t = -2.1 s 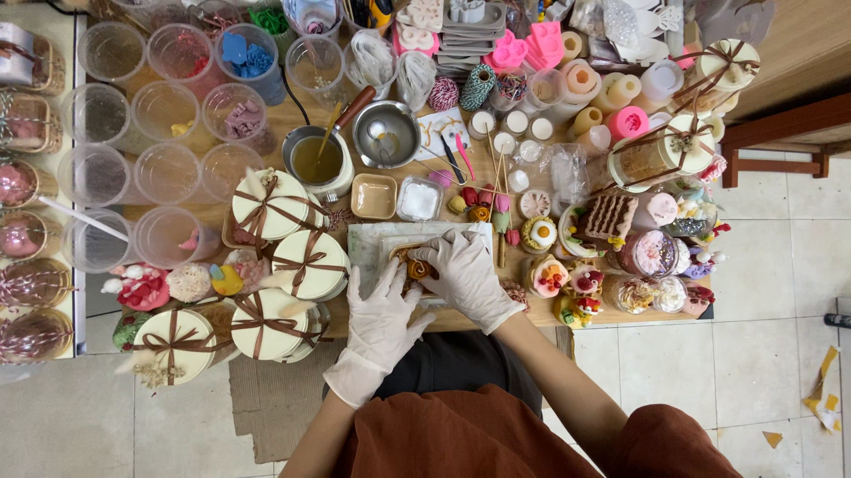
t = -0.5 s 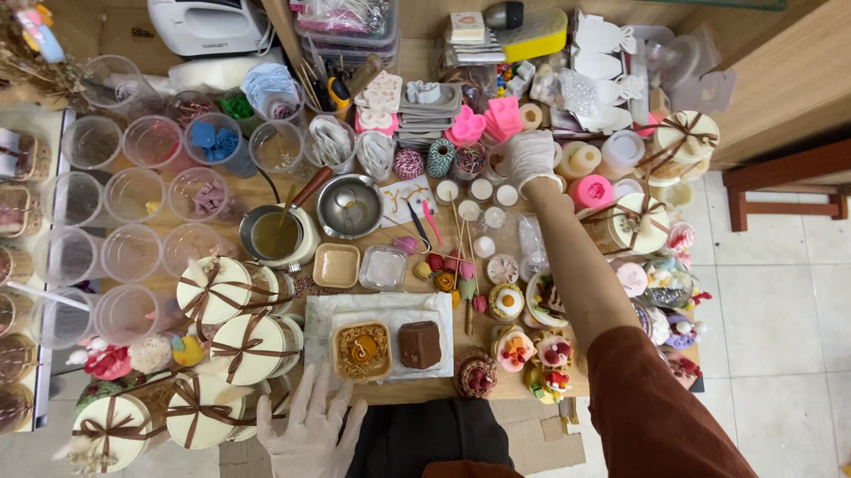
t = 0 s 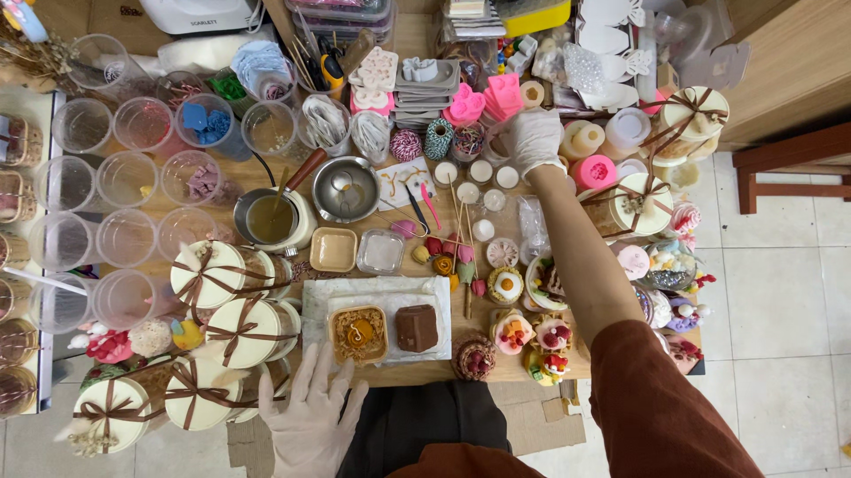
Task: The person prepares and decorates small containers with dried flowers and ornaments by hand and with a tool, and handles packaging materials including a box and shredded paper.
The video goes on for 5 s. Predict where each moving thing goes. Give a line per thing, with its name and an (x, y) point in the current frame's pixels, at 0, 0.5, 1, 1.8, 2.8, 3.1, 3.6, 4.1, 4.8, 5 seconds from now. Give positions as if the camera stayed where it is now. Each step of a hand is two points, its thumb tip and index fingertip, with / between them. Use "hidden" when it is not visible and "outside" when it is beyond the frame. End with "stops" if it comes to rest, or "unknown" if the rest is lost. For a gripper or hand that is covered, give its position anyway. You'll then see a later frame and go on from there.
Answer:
clear plastic cup of dried flowers: (271, 130) (271, 130) (271, 130) (271, 130) (271, 130) (271, 130) (271, 130) (248, 125) (216, 340) (256, 333)
kraft tray with orange flower candle: (359, 335) (359, 335) (359, 335) (371, 332) (373, 332) (371, 332) (378, 326) stops
left hand: (357, 390)/(343, 359) (347, 393)/(337, 365) (357, 377)/(331, 345) (372, 390)/(361, 358) (365, 389)/(351, 365) (360, 391)/(347, 368) (298, 417)/(277, 398) (176, 451)/(118, 441) (259, 327)/(121, 270) (275, 328)/(171, 275)
right hand: (502, 135)/(507, 131) (504, 128)/(513, 127) (440, 280)/(432, 260) (391, 346)/(381, 337) (374, 356)/(368, 345) (371, 357)/(367, 346) (286, 173)/(286, 167) (254, 135)/(258, 130) (233, 424)/(194, 390) (265, 370)/(257, 355)

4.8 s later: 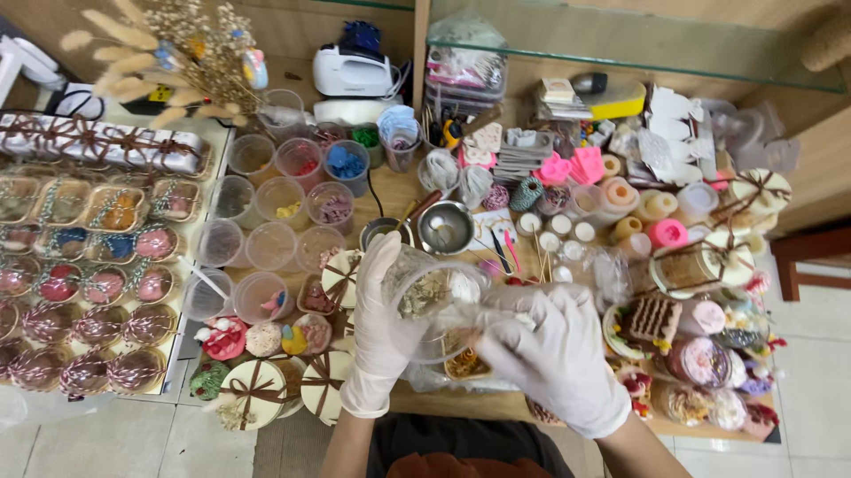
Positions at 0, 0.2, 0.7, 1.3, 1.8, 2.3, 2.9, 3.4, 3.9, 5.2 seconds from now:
clear plastic cup of dried flowers: (433, 305) (458, 306) (455, 308) (384, 344) (395, 348) (396, 350) (462, 365) (453, 357) (456, 359) (415, 348)
left hand: (451, 305)/(392, 241) (455, 312)/(420, 249) (444, 314)/(430, 260) (391, 342)/(336, 303) (404, 349)/(351, 304) (414, 345)/(358, 302) (436, 358)/(430, 310) (435, 355)/(415, 306) (441, 361)/(417, 311) (427, 355)/(379, 308)
right hand: (465, 361)/(467, 318) (472, 331)/(482, 312) (486, 318)/(496, 309) (470, 378)/(483, 381) (460, 369)/(474, 376) (461, 372)/(477, 376) (476, 366)/(492, 361) (474, 382)/(480, 368) (461, 393)/(467, 375) (507, 359)/(502, 342)

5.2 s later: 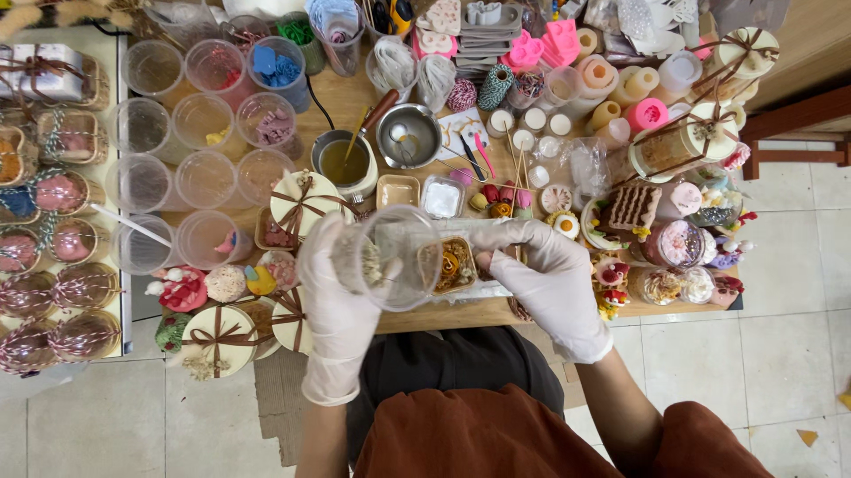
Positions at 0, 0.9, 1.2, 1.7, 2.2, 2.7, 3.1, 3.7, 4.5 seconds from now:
clear plastic cup of dried flowers: (386, 259) (359, 262) (354, 299) (444, 294) (456, 296) (475, 291) (473, 290) (484, 306) (373, 271)
left hand: (401, 266)/(338, 219) (388, 269)/(318, 228) (403, 315)/(357, 245) (454, 348)/(405, 240) (472, 327)/(430, 270) (471, 326)/(466, 292) (474, 332)/(450, 283) (476, 358)/(474, 295) (406, 315)/(345, 259)
right hand: (487, 259)/(481, 242) (462, 299)/(472, 289) (491, 281)/(496, 278) (528, 298)/(542, 293) (500, 296)/(511, 288) (496, 309)/(515, 304) (499, 306)/(513, 302) (513, 301)/(525, 294) (500, 280)/(499, 270)

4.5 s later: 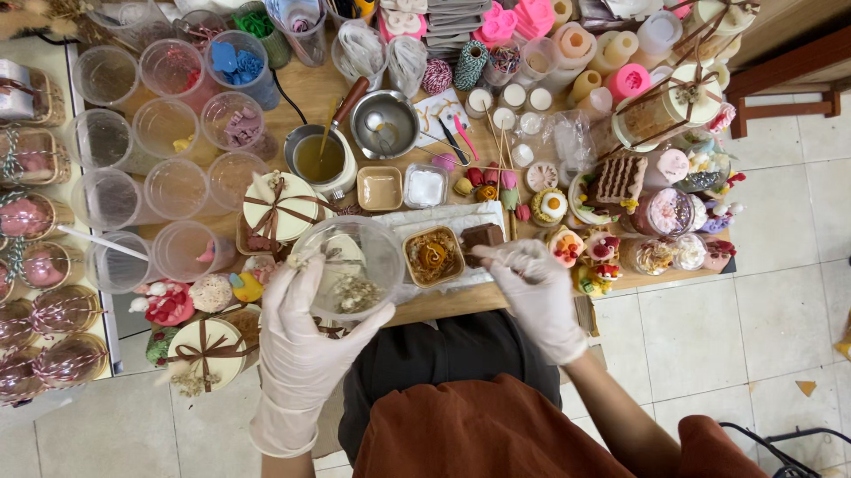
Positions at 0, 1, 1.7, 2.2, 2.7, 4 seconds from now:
clear plastic cup of dried flowers: (348, 272) (341, 275) (365, 281) (427, 293) (365, 294) (326, 293)
left hand: (389, 313)/(315, 264) (376, 308)/(304, 266) (392, 314)/(333, 267) (425, 327)/(411, 288) (386, 316)/(355, 292) (367, 307)/(317, 272)
right hand: (485, 266)/(483, 257) (430, 262)/(425, 260) (445, 278)/(440, 259) (416, 300)/(408, 263) (451, 240)/(448, 228) (460, 192)/(463, 179)

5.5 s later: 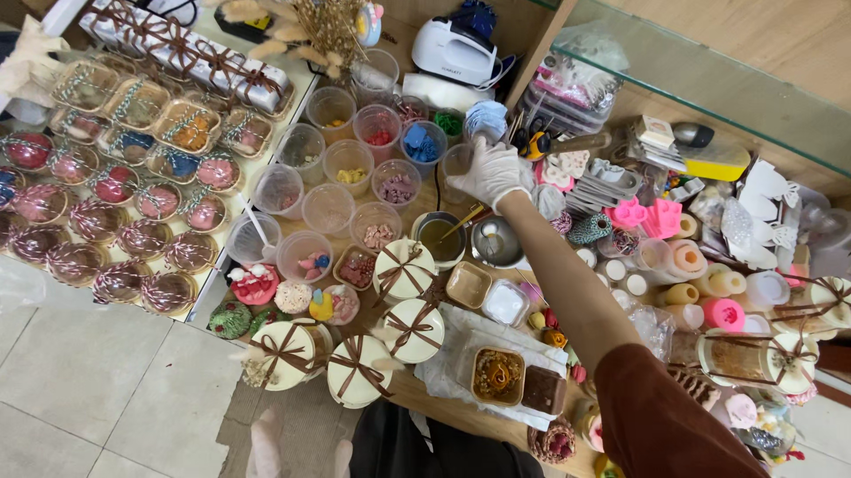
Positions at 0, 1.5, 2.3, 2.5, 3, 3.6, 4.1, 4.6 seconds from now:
clear plastic cup of dried flowers: (461, 171) (466, 191) stops
clear square plastic lid: (505, 303) (505, 314) (555, 411) (551, 423) (563, 429) (500, 394) stops
kraft tray with orange flower candle: (497, 376) (497, 376) (497, 376) (497, 376) (497, 376) (500, 399) stops
left hand: (293, 437)/(276, 415) (464, 455)/(437, 401) (493, 416)/(510, 400) (505, 411)/(517, 404) (479, 438)/(482, 417) (461, 399)/(469, 388) (461, 398)/(466, 386) (466, 410)/(466, 407)
right hand: (449, 183)/(482, 138) (525, 299)/(519, 292) (565, 395)/(575, 401) outside/(564, 471) (549, 451)/(572, 376) (499, 425)/(506, 365) (501, 420)/(499, 361) (499, 418)/(498, 363)

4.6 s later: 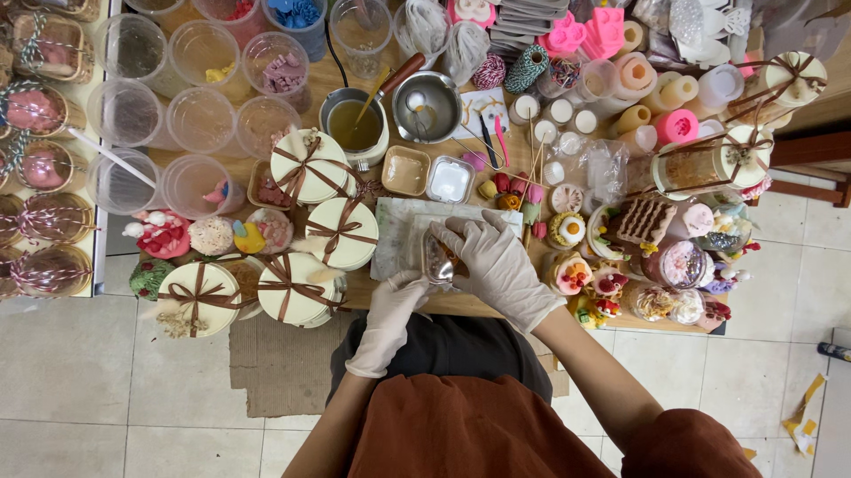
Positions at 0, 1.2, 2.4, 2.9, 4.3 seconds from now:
clear square plastic lid: (447, 256) (440, 256) (432, 237) stops
kraft tray with orange flower candle: (448, 259) (443, 259) (433, 246) (431, 236) (460, 262)
length of red-and-white twine: (370, 191) (370, 191) (365, 181) (360, 173) (573, 177)
left hand: (423, 279)/(424, 276) (435, 291)/(437, 288) (429, 281)/(415, 274) (428, 268)/(414, 266) (538, 185)/(539, 142)
right hand: (451, 276)/(435, 221) (463, 273)/(441, 222) (388, 195)/(389, 194) (367, 184)/(375, 181) (590, 197)/(595, 189)

